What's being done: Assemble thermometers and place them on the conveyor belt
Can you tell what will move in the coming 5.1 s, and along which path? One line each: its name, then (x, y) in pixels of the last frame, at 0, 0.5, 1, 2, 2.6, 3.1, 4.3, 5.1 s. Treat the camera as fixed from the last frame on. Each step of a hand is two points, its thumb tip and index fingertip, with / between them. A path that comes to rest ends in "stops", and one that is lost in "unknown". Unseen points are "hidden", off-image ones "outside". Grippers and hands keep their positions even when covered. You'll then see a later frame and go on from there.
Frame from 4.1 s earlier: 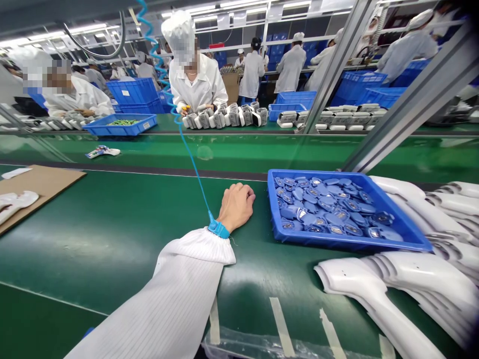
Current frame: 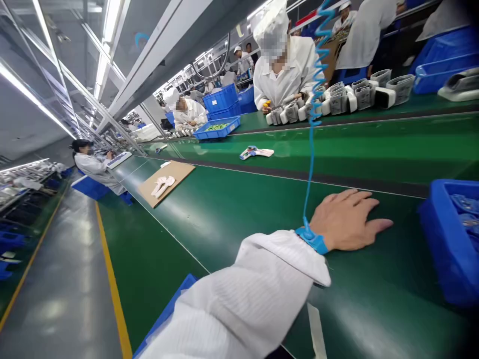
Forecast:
white and blue thermometer body: (257, 153) (269, 149) (362, 202) hidden outside outside outside hidden
left hand: (390, 218)/(374, 202) (260, 154)/(254, 152) (317, 198)/(303, 191) outside (452, 348)/(438, 353) outside outside outside

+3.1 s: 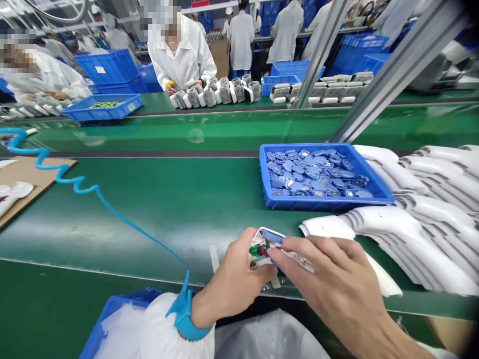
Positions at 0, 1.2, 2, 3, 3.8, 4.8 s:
white and blue thermometer body: (274, 249) (265, 241) (273, 261) (282, 283) (258, 248) (279, 232)
white thermometer shell half: (335, 229) (320, 251) (271, 254) (284, 276) (260, 240) (279, 226)
left hand: (278, 266)/(274, 250) (262, 222)/(270, 235) (290, 277)/(286, 269) unknown
right hand: (296, 260)/(276, 253) (332, 274)/(333, 254) (271, 222)/(286, 250) (288, 226)/(292, 265) (276, 185)/(275, 182) (296, 233)/(291, 218)

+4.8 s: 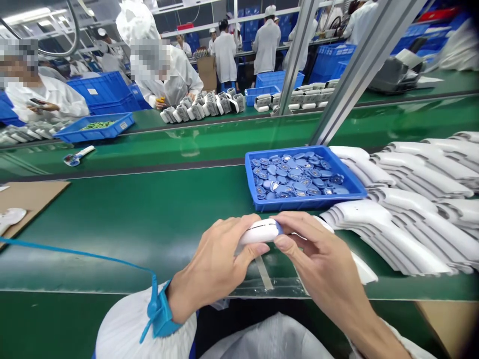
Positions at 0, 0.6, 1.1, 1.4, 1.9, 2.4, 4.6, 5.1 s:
white and blue thermometer body: (260, 234) (255, 252) (238, 259) (231, 253) (192, 172) (217, 117) stops
white thermometer shell half: (260, 228) (257, 248) (241, 255) (233, 251) (191, 169) (217, 116) stops
small blue battery cover: (279, 228) (277, 262) (275, 292) (235, 212) (209, 161) hidden hidden hidden
white and blue thermometer body: (79, 156) (79, 156) (79, 156) (79, 156) (79, 156) (79, 156) (79, 156) (135, 170)
left hand: (265, 244)/(266, 227) (241, 217)/(235, 244) (217, 214)/(221, 238) (221, 204)/(223, 230) (179, 166)/(171, 181) (203, 151)/(199, 153) (194, 174)/(193, 177) unknown
right hand: (273, 234)/(269, 220) (267, 265)/(264, 249) (252, 254)/(249, 277) (237, 264)/(237, 264) (262, 255)/(260, 236) (264, 260)/(256, 252) unknown

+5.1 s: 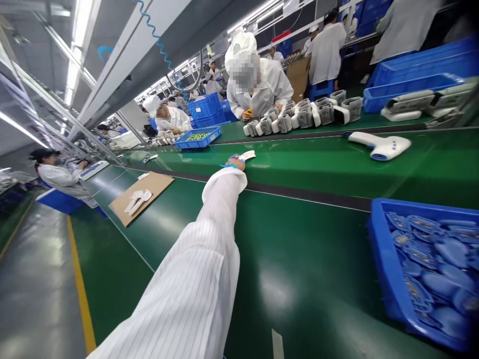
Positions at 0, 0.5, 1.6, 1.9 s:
white and blue thermometer body: (232, 194) (343, 310) hidden hidden

